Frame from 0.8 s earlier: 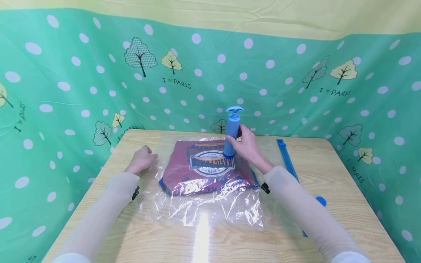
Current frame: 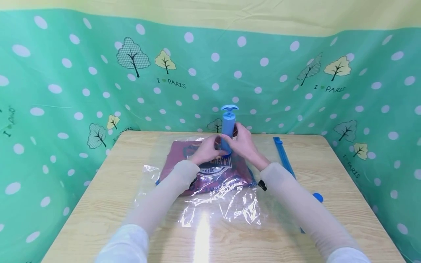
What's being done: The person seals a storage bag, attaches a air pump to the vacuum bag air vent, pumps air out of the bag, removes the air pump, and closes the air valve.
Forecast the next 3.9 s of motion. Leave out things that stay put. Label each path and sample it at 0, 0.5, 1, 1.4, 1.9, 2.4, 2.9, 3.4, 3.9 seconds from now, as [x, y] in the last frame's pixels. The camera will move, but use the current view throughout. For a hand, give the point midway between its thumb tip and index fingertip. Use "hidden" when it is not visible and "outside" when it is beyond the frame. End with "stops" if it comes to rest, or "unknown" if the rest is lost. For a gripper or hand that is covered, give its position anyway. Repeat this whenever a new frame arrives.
right hand: [224, 130] [226, 120] stops

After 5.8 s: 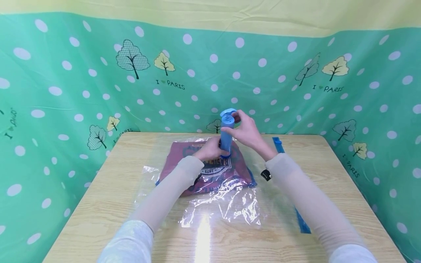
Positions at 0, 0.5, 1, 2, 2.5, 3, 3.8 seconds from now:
right hand: [224, 122] [224, 122] [223, 119] [225, 120] [225, 121] [225, 121] [227, 112]

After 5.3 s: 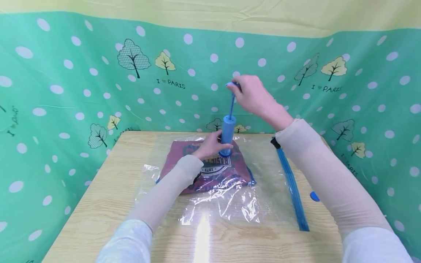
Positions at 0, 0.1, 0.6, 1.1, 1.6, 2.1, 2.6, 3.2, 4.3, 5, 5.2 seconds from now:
right hand: [227, 88] [227, 81] [228, 75] [224, 114] [229, 81] [228, 82] [225, 111] [236, 67] [227, 90] [225, 109] [225, 113]

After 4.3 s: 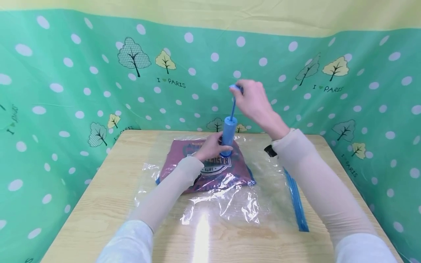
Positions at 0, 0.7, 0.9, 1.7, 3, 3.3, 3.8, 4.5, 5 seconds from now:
right hand: [228, 89] [226, 109] [226, 113] [234, 71] [230, 75] [226, 111] [227, 92] [226, 105] [226, 113]

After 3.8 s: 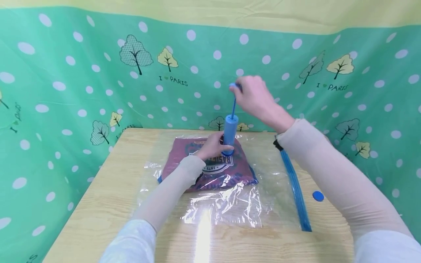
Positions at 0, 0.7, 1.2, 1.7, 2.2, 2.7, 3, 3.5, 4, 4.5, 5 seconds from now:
right hand: [229, 90] [229, 103] [229, 111] [234, 62] [227, 111] [232, 83] [238, 59] [228, 110] [232, 77] [232, 98] [232, 100]

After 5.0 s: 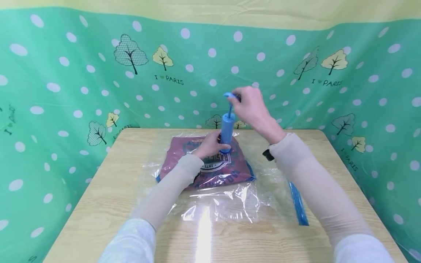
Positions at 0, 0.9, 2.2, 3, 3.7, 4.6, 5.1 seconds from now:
right hand: [227, 97] [226, 110] [227, 91] [224, 108] [231, 61] [227, 65] [226, 100]

